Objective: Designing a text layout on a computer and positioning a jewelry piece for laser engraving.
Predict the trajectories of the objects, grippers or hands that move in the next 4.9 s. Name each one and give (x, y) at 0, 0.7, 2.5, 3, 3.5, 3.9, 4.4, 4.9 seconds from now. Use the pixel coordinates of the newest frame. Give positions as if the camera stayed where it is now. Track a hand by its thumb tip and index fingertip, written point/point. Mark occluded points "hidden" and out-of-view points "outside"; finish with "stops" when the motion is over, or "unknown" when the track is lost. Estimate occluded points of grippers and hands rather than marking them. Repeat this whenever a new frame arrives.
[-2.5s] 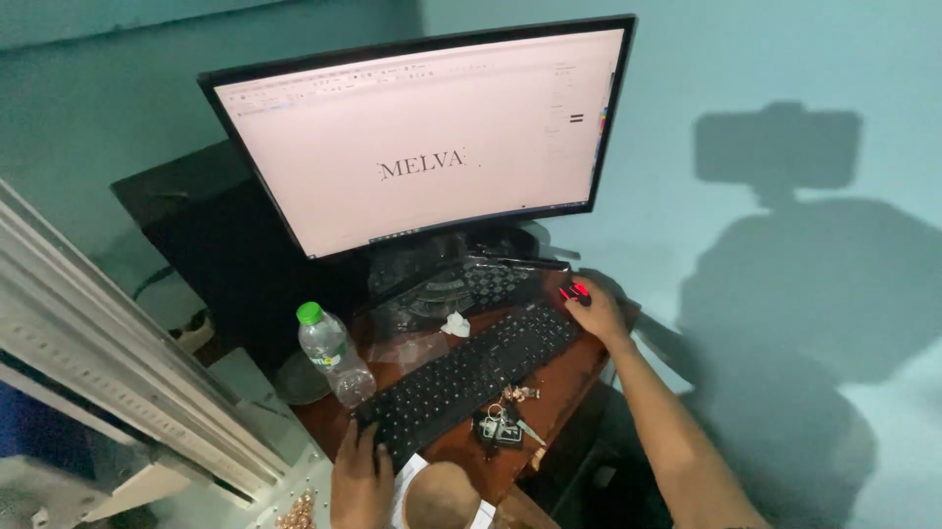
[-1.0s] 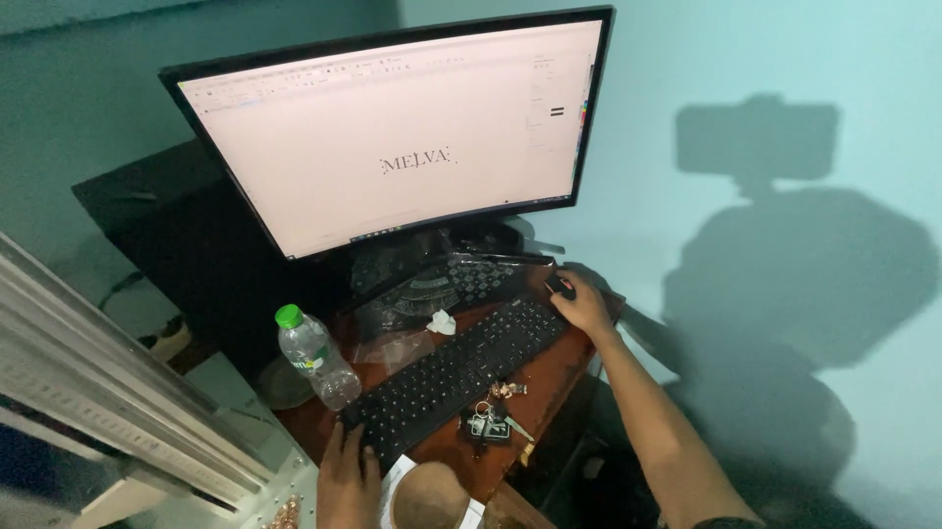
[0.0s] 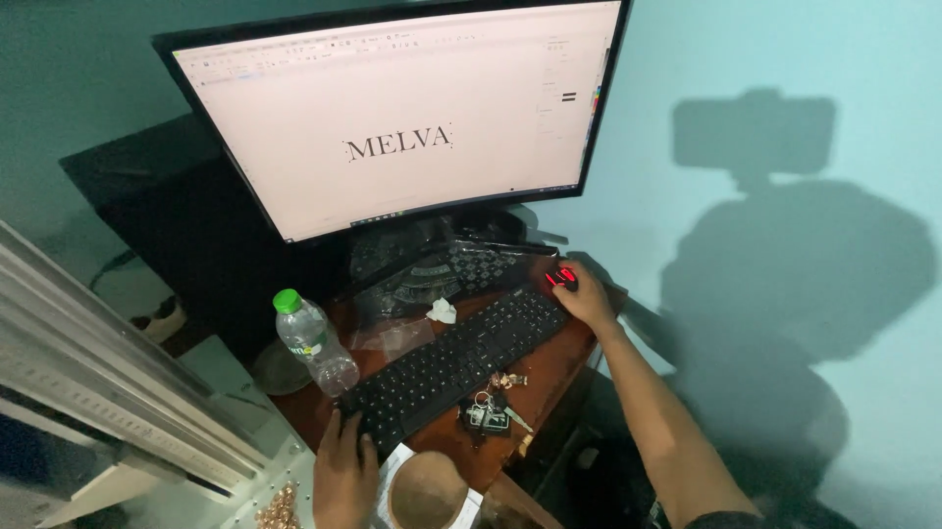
left hand: (366, 433)/(355, 415) (365, 450)/(357, 407) (364, 454)/(363, 420) (366, 452)/(364, 418) (375, 447)/(362, 406) (373, 449)/(362, 407) (376, 438)/(368, 406) (376, 440)/(370, 411)

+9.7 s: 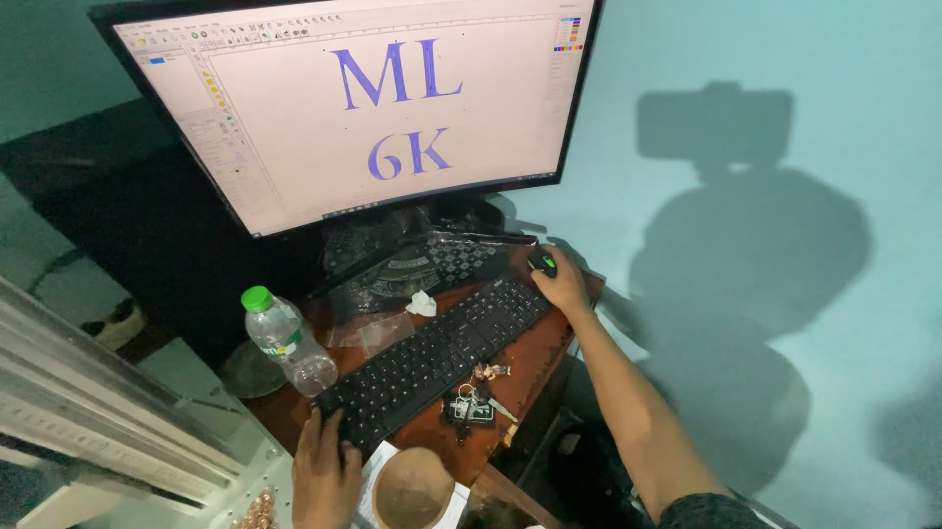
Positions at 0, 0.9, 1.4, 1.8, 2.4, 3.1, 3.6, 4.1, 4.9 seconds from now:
right hand: (535, 270)/(542, 249) (537, 270)/(537, 252) (536, 274)/(533, 257) (508, 316)/(496, 314) (533, 272)/(539, 255) (433, 387)/(421, 385) (427, 397)/(414, 394) (427, 402)/(411, 399) (534, 261)/(540, 247)

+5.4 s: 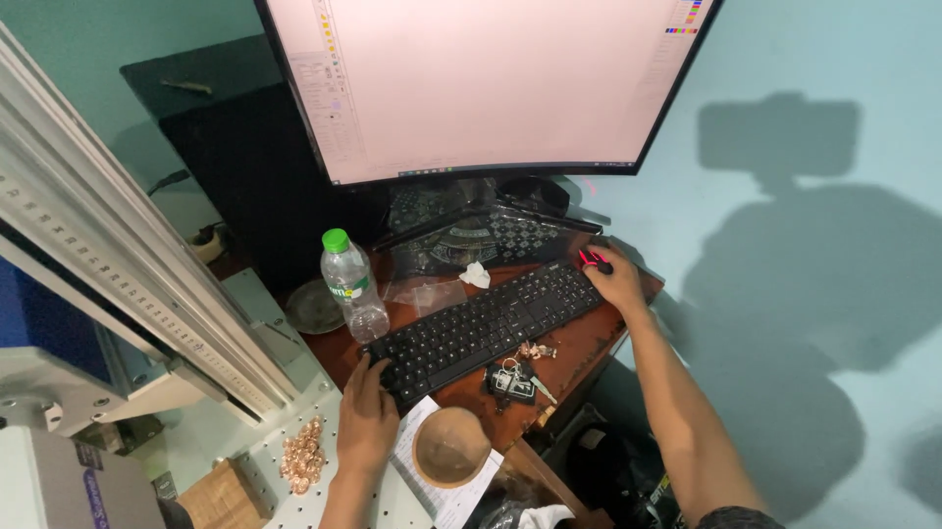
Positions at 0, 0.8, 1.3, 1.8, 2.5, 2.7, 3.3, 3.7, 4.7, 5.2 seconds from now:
left hand: (380, 393)/(384, 362) (381, 396)/(384, 363) (380, 395)/(384, 362) (383, 396)/(386, 363) (383, 397)/(386, 364) (383, 395)/(386, 363) (384, 396)/(386, 363) (383, 397)/(387, 361) (358, 397)/(373, 379) (366, 402)/(387, 384)
right hand: (588, 266)/(586, 247) (587, 263)/(587, 246) (592, 264)/(592, 246) (590, 266)/(590, 246) (587, 265)/(590, 248) (586, 263)/(585, 247) (586, 263)/(583, 248) (585, 263)/(581, 248) (498, 349)/(485, 343) (494, 350)/(477, 348)

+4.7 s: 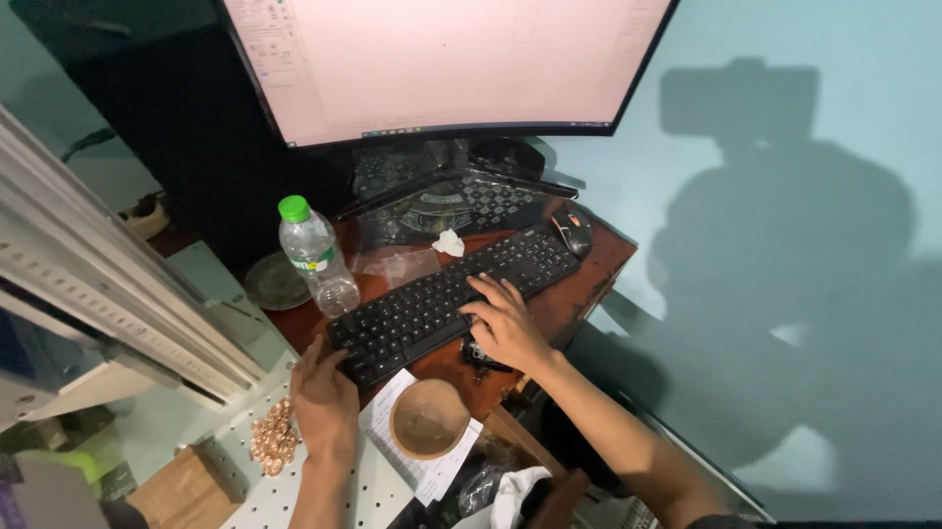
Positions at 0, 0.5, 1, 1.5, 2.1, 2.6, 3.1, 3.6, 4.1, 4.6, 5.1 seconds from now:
left hand: (331, 374)/(346, 354) (340, 378)/(362, 358) (363, 370)/(364, 344) (368, 370)/(371, 347) (356, 368)/(362, 351) (338, 373)/(351, 362) (342, 369)/(349, 357) (323, 365)/(329, 341) (373, 386)/(357, 356) stops
right hand: (476, 319)/(461, 313) (472, 319)/(454, 318) (455, 323)/(447, 323) (403, 337)/(382, 327) (456, 306)/(437, 296) (509, 264)/(496, 254) (474, 280)/(478, 270) (474, 295)/(464, 279) (487, 307)/(468, 297) (487, 312)/(467, 308) (464, 325)/(451, 318)

